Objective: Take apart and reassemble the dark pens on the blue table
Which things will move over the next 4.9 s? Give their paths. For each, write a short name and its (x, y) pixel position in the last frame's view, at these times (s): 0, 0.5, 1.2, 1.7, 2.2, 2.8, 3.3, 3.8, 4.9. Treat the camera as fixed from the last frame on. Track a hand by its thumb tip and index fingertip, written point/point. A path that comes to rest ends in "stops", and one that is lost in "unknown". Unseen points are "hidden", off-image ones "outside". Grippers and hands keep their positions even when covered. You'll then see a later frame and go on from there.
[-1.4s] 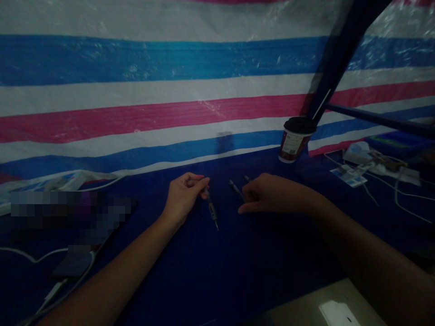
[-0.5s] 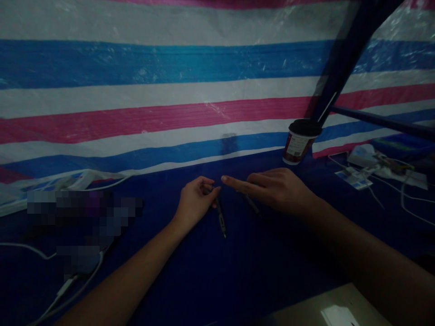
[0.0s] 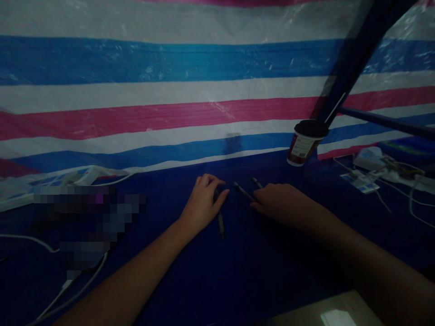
dark gray pen: (247, 195) (238, 191) (235, 187) (234, 185) (237, 177) (237, 179) (235, 182) (239, 184) (241, 195)
left hand: (227, 190)/(226, 183) (229, 192)/(232, 191) (227, 186)/(228, 198) (227, 185)/(229, 196) (227, 187)/(230, 187) (228, 188)/(232, 189) (229, 189)/(232, 196) (229, 189)/(233, 193) (235, 194)/(232, 186)
right hand: (252, 204)/(260, 203) (244, 193)/(249, 202) (245, 189)/(244, 183) (247, 185)/(241, 171) (252, 169)/(256, 162) (252, 167)/(249, 163) (250, 171)/(247, 169) (253, 164)/(261, 183) (253, 195)/(259, 208)

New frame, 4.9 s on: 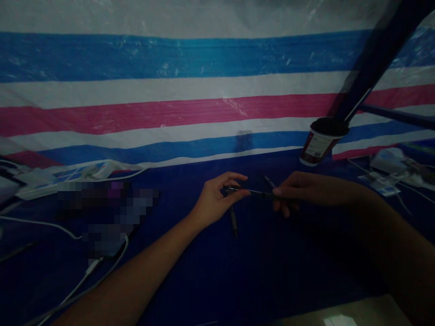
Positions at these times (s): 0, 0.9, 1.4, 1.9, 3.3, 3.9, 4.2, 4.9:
dark gray pen: (254, 192) (260, 202) (262, 198) (262, 199) (252, 206) stops
dark gray pen: (271, 184) hidden hidden hidden (253, 184) (247, 187) stops
left hand: (248, 191)/(246, 183) (241, 179)/(238, 172) (232, 175)/(232, 174) (234, 176)/(232, 178) (244, 186)/(245, 171) (239, 188)/(232, 197) (240, 185)/(238, 185) (245, 187)/(235, 194)
right hand: (268, 192)/(273, 206) (252, 202)/(248, 172) (252, 189)/(253, 168) (251, 186)/(251, 169) (265, 192)/(263, 192) (257, 192)/(262, 195) (251, 188)/(260, 198) (250, 192)/(255, 193)

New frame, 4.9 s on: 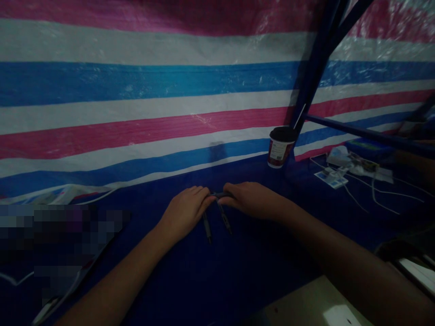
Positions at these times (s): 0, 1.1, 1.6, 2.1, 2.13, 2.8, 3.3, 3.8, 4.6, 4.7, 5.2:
dark gray pen: (217, 195) (220, 192) (221, 183) (220, 184) (220, 185) (221, 191) (220, 192) (221, 195) (243, 220) (242, 217) (245, 201)
left hand: (216, 197)/(209, 204) (212, 195)/(214, 198) (211, 195)/(214, 194) (212, 196)/(215, 194) (212, 196)/(215, 194) (215, 197)/(218, 194) (213, 196)/(217, 192) (214, 198)/(218, 195) (227, 216)/(235, 214) (227, 213)/(233, 212) (225, 208)/(231, 204)
right hand: (221, 201)/(227, 201) (226, 192)/(229, 194) (231, 175)/(229, 169) (230, 177)/(228, 174) (229, 179)/(228, 176) (225, 185)/(233, 193) (226, 187)/(238, 201) (225, 191)/(240, 208) (221, 200)/(218, 196) (222, 199)/(217, 193) (230, 188)/(220, 185)

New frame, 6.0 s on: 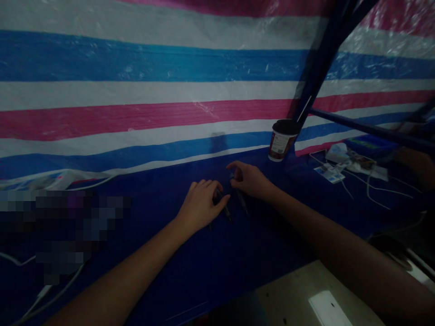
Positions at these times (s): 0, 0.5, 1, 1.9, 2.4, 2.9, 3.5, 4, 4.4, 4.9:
dark gray pen: (225, 207) (223, 203) (218, 206) (213, 194) (213, 190) (214, 180) (218, 185) (218, 180) (220, 179) (220, 176)
dark gray pen: (240, 196) (243, 193) (242, 195) (248, 195) (248, 197) hidden hidden hidden hidden (260, 187)
left hand: (228, 195)/(222, 193) (227, 193)/(219, 185) (219, 190)/(217, 180) (209, 177)/(205, 166) (208, 175)/(201, 164) (208, 173)/(195, 169) (209, 182)/(207, 194) (208, 180)/(207, 191) stops
right hand: (233, 182)/(226, 170) (229, 173)/(228, 167) (227, 174)/(229, 170) (231, 172)/(236, 171) (230, 173)/(237, 174) (221, 185)/(228, 192) (226, 189)/(233, 193) (229, 183)/(229, 178) (229, 180)/(231, 174) (232, 167)/(235, 166)

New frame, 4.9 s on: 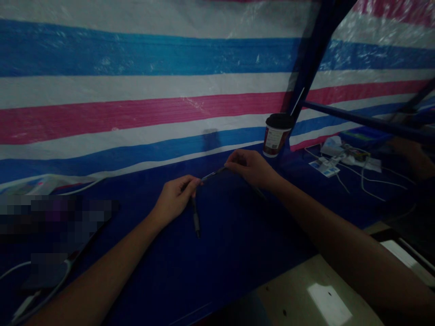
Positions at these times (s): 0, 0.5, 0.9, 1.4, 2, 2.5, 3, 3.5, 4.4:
dark gray pen: (195, 216) (195, 216) (195, 216) (195, 216) (195, 216) (195, 216) (195, 216) (195, 216) (205, 210)
dark gray pen: (211, 175) (219, 165) (213, 171) (214, 175) (212, 178) (218, 192) (227, 190) (233, 185) (239, 186)
left hand: (199, 179)/(201, 188) (203, 183)/(204, 180) (203, 183)/(205, 181) (203, 182)/(206, 180) (202, 180)/(204, 178) (210, 184)/(201, 176) (216, 179)/(214, 170) (204, 187)/(192, 183) (203, 183)/(199, 174)
right hand: (224, 165)/(228, 164) (238, 142)/(240, 141) (226, 158)/(229, 158) (225, 161)/(235, 177) (222, 176)/(230, 182) (220, 195)/(214, 187) (222, 191)/(209, 170) (227, 179)/(221, 163) (230, 174)/(226, 161)

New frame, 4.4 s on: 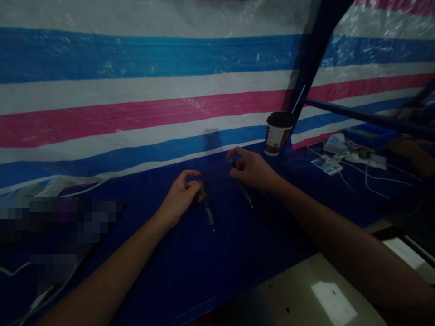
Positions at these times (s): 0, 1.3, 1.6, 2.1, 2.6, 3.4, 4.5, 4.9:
dark gray pen: (208, 208) (206, 174) (211, 182) (210, 180) (211, 176) (216, 168) (216, 178) (214, 177)
left hand: (205, 182)/(201, 173) (200, 173)/(194, 171) (200, 181)/(201, 187) (201, 180)/(200, 192) (199, 177)/(200, 190) (206, 184)/(208, 184) (207, 185)/(209, 183) (204, 181)/(208, 181)
right hand: (232, 173)/(227, 161) (217, 186)/(231, 193) (220, 188)/(230, 193) (223, 179)/(225, 183) (223, 179)/(219, 163) (232, 151)/(233, 147) (226, 167)/(235, 175) (225, 168)/(240, 182)

